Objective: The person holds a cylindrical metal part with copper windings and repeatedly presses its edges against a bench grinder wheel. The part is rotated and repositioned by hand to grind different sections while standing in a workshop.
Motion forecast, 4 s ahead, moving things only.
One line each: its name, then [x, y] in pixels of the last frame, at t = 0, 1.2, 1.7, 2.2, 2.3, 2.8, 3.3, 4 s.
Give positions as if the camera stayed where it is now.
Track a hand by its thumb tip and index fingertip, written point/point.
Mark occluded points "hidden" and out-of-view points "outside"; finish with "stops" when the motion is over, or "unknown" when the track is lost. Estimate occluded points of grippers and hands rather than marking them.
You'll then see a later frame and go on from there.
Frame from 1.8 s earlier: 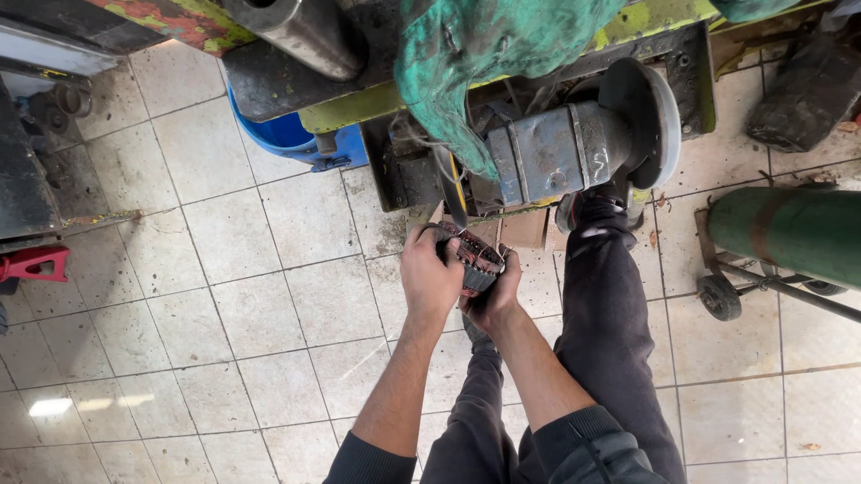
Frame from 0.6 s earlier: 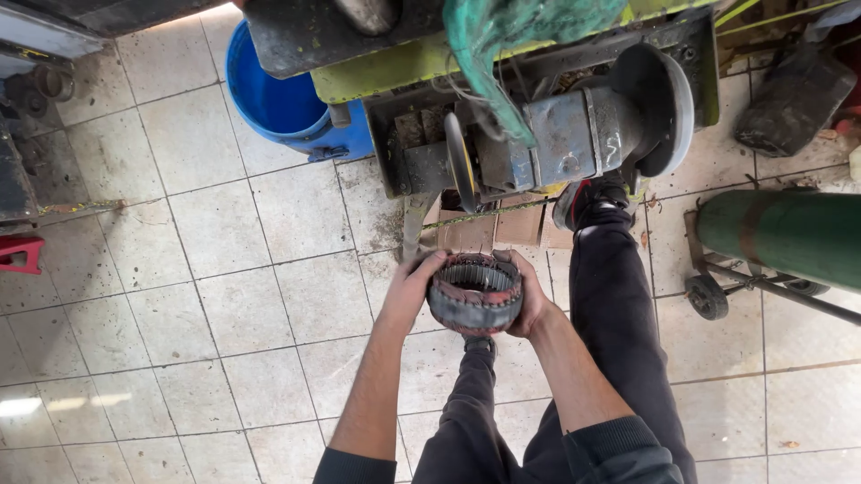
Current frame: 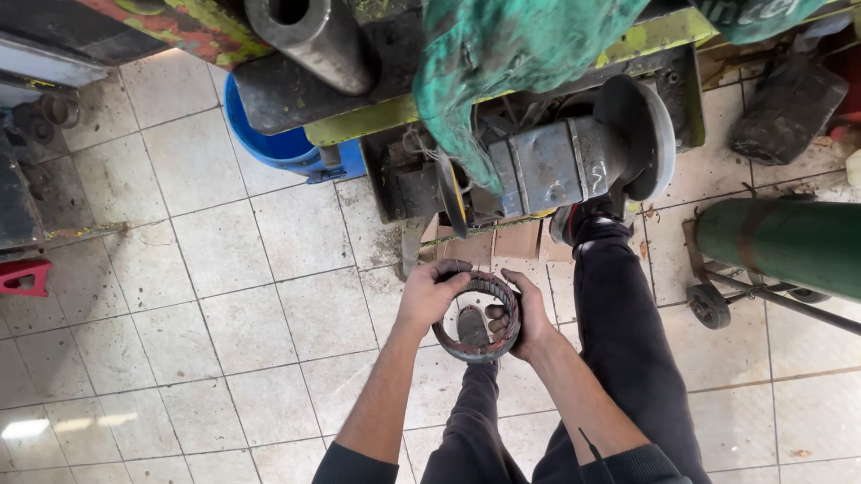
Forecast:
metal stator ring with copper windings: [475, 317] [470, 285] [473, 296] [464, 288] [461, 288] [459, 284] [463, 286] [465, 288]
left hand: [466, 278]/[468, 267] [466, 244]/[458, 238] [466, 260]/[463, 252] [464, 249]/[457, 242] stops
right hand: [506, 273]/[484, 289] [511, 246]/[485, 264] [516, 264]/[480, 274] [508, 262]/[466, 266] [506, 265]/[465, 269] [503, 262]/[464, 267] [507, 261]/[467, 268] [511, 263]/[469, 268]

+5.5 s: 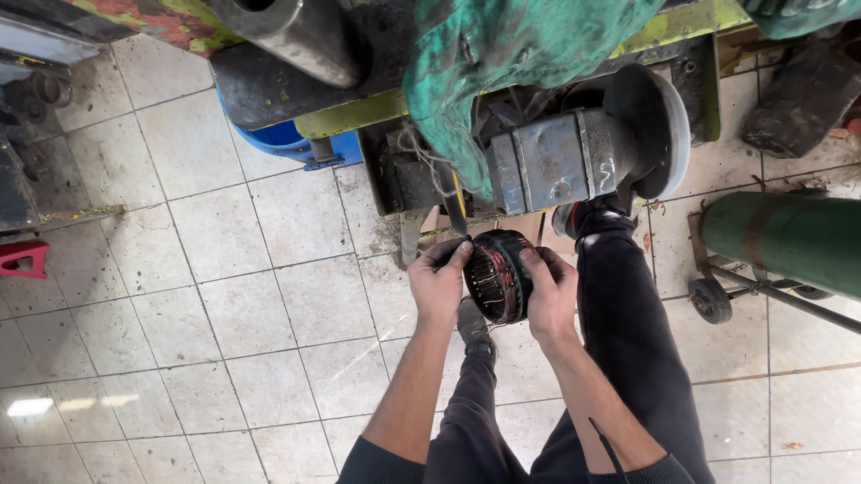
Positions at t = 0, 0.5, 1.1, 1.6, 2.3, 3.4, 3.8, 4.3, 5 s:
metal stator ring with copper windings: [499, 276] [502, 274] [501, 272] [500, 275] [452, 294] [432, 271] [429, 275] [433, 280] [443, 304]
left hand: [472, 245]/[466, 242] [476, 242]/[470, 241] [475, 240]/[471, 240] [477, 242]/[471, 241] [426, 294]/[420, 267] [377, 234]/[408, 236] [376, 242]/[406, 245] [380, 242]/[409, 251] [399, 282]/[409, 281]
right hand: [515, 252]/[516, 273] [522, 246]/[522, 271] [528, 243]/[525, 269] [535, 241]/[530, 267] [483, 263]/[479, 252] [462, 238]/[467, 237] [459, 240]/[464, 239] [460, 247]/[465, 246] [471, 260]/[471, 255]

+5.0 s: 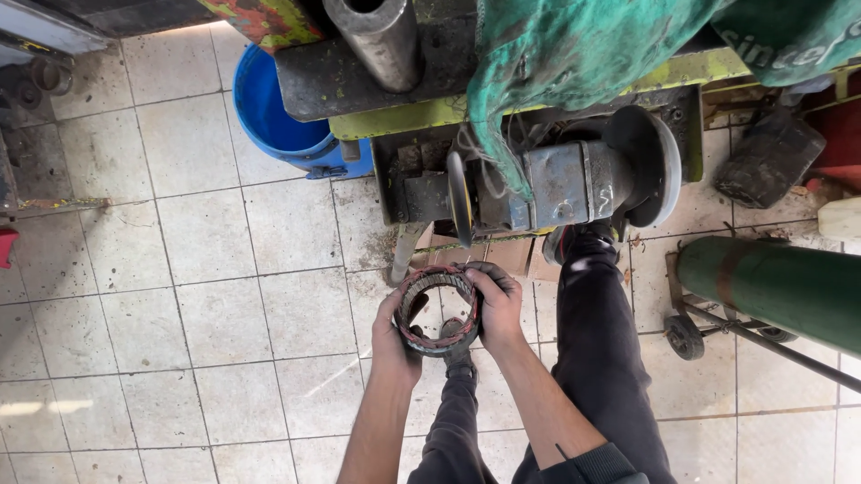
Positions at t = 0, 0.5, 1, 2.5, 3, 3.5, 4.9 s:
metal stator ring with copper windings: [437, 311] [431, 325] [448, 313] [457, 290] [454, 296] [452, 319] [456, 291]
left hand: [397, 286]/[405, 287] [402, 309]/[391, 306] [444, 327]/[405, 305] [473, 250]/[455, 242] [470, 260]/[451, 252] [469, 281]/[459, 271] [465, 259]/[446, 247]
right hand: [467, 271]/[467, 266] [455, 284]/[461, 274] [520, 273]/[467, 273] [504, 261]/[478, 252] [499, 268]/[474, 257] [513, 259]/[467, 273] [509, 253]/[465, 267]

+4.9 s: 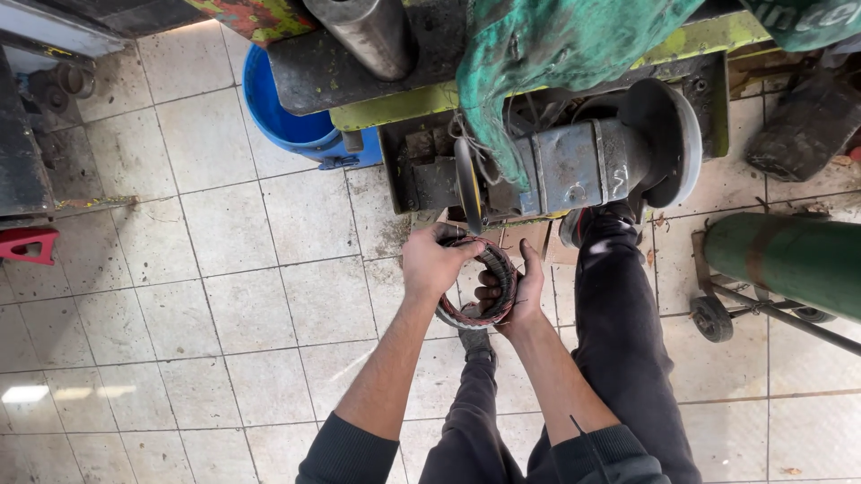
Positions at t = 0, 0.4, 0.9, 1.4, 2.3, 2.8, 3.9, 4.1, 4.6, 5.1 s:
metal stator ring with copper windings: [475, 282] [477, 280] [475, 281] [471, 283] [469, 278] [470, 278] [493, 294] [500, 290] [509, 280] [512, 278]
left hand: [483, 250]/[463, 238] [485, 245]/[465, 234] [482, 249]/[462, 238] [478, 249]/[461, 241] [482, 245]/[464, 234] [481, 247]/[463, 237] [475, 262]/[463, 258] [478, 258]/[464, 252] [493, 250]/[476, 246] [494, 246]/[482, 245]
right hand: [529, 242]/[484, 257] [532, 239]/[488, 254] [528, 239]/[489, 258] [524, 239]/[491, 262] [524, 236]/[509, 264] [522, 236]/[512, 263] [504, 242]/[507, 256] [508, 243]/[513, 249] [519, 237]/[531, 240] [519, 236]/[534, 238]

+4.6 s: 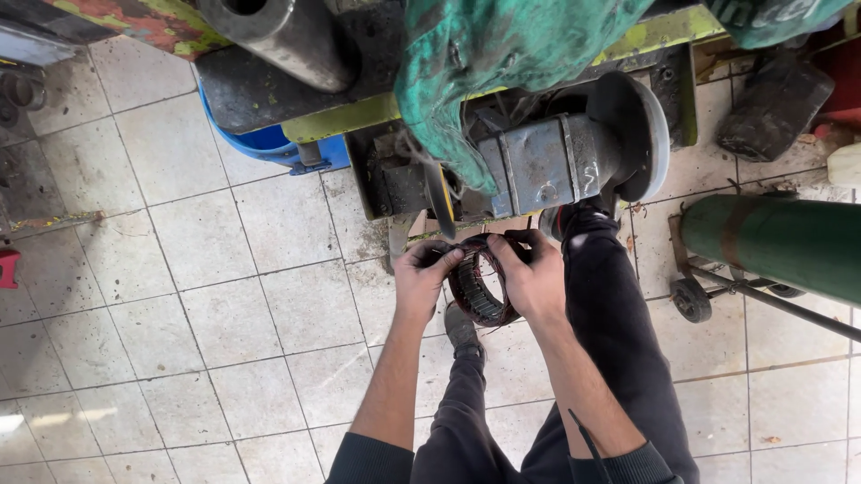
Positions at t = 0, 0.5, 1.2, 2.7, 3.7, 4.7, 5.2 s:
metal stator ring with copper windings: [484, 280] [488, 277] [491, 275] [494, 277] [442, 315] [435, 293] [438, 294]
left hand: [467, 250]/[451, 247] [468, 246]/[456, 246] [470, 241]/[461, 238] [474, 246]/[464, 249] [419, 322]/[416, 289] [409, 288]/[412, 285] [409, 291]/[413, 285]
right hand: [491, 236]/[504, 238] [491, 236]/[508, 236] [493, 234]/[511, 236] [506, 237]/[515, 240] [468, 278]/[468, 274] [452, 251]/[459, 252] [454, 253]/[460, 251]

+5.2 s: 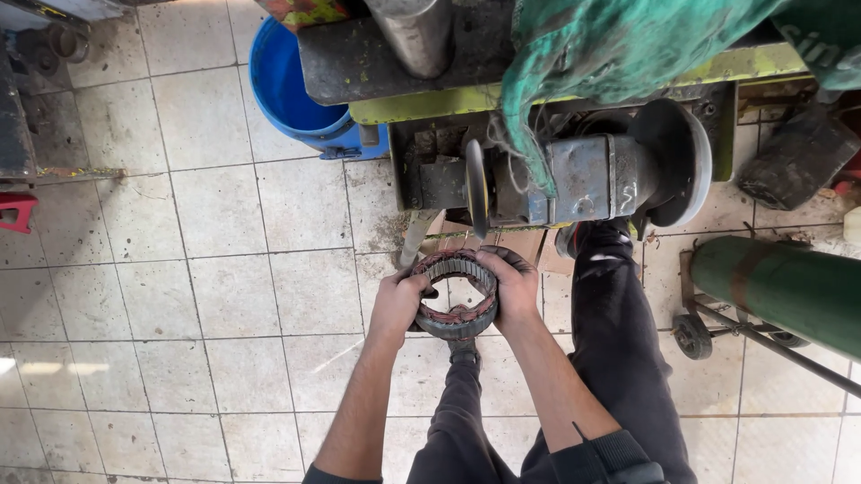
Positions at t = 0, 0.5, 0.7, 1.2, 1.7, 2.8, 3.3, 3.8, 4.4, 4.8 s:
left hand: [427, 287]/[429, 282] [428, 287]/[428, 277] [428, 288]/[427, 274] [433, 305]/[426, 278] [433, 310]/[426, 279] [445, 291]/[424, 260] [443, 292]/[424, 264] [447, 310]/[423, 295] [462, 296]/[428, 290] [461, 287]/[425, 281]
right hand: [478, 255]/[483, 253] [478, 256]/[482, 252] [478, 257]/[482, 253] [480, 266]/[488, 253] [480, 268]/[486, 256] [492, 256]/[495, 250] [488, 261]/[492, 258] [499, 271]/[489, 262] [502, 268]/[499, 246] [499, 265]/[498, 244]

